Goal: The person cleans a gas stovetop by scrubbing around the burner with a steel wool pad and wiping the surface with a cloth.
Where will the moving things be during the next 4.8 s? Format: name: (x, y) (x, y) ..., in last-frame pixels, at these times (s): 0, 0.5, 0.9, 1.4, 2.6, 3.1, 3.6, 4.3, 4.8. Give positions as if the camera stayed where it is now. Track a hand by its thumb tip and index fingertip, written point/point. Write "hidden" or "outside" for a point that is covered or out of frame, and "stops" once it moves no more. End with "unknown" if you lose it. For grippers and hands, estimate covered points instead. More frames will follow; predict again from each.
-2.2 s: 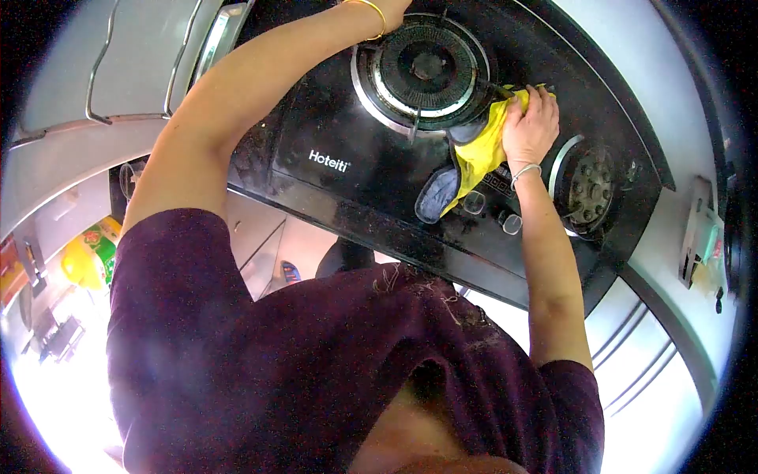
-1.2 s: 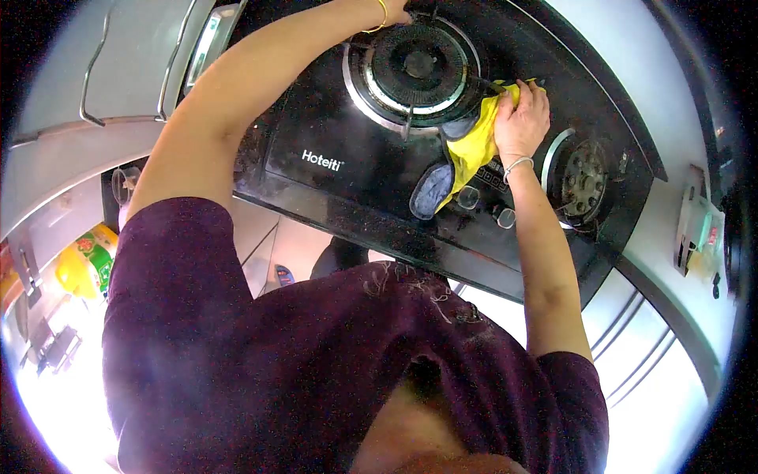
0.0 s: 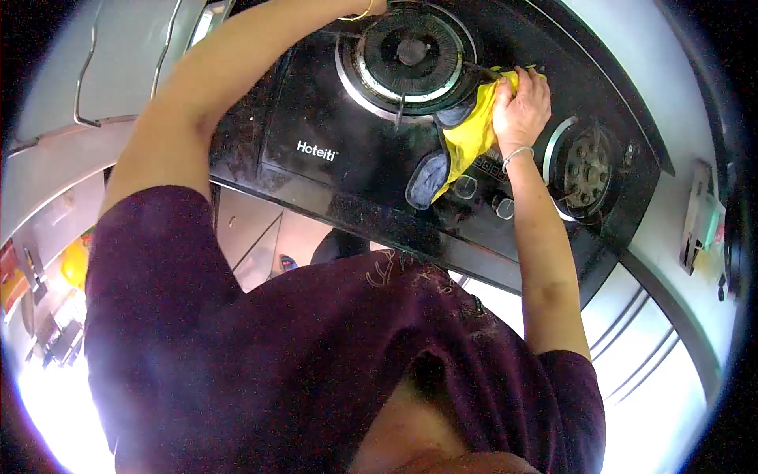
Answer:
steel wool pad: hidden hidden (356, 30) (351, 12) (316, 26) stops
left hand: (376, 9)/outside (373, 12)/outside (362, 15)/outside outside (278, 104)/(265, 75) (261, 140)/(234, 121) (259, 141)/(231, 126) stops
right hand: (501, 78)/(519, 68) (502, 78)/(519, 68) (503, 78)/(520, 68) (504, 76)/(518, 68) (411, 63)/(397, 55) (373, 27)/(368, 20) (366, 30)/(368, 14) (363, 18)/(376, 12) (369, 13)/(377, 9)

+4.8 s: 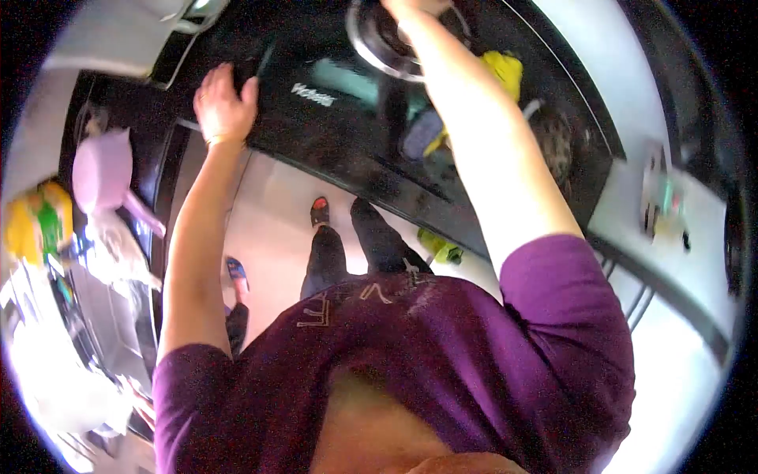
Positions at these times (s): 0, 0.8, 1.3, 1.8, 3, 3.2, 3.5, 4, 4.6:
left hand: (252, 79)/(227, 63) (250, 79)/(228, 64) (249, 79)/(227, 64) (248, 81)/(227, 65) (248, 79)/(228, 67) (250, 78)/(230, 65) (249, 87)/(228, 80) (309, 152)/(274, 124) (347, 120)/(326, 84)
right hand: outside outside outside outside (389, 5)/outside (382, 9)/outside (390, 7)/outside (375, 8)/outside outside

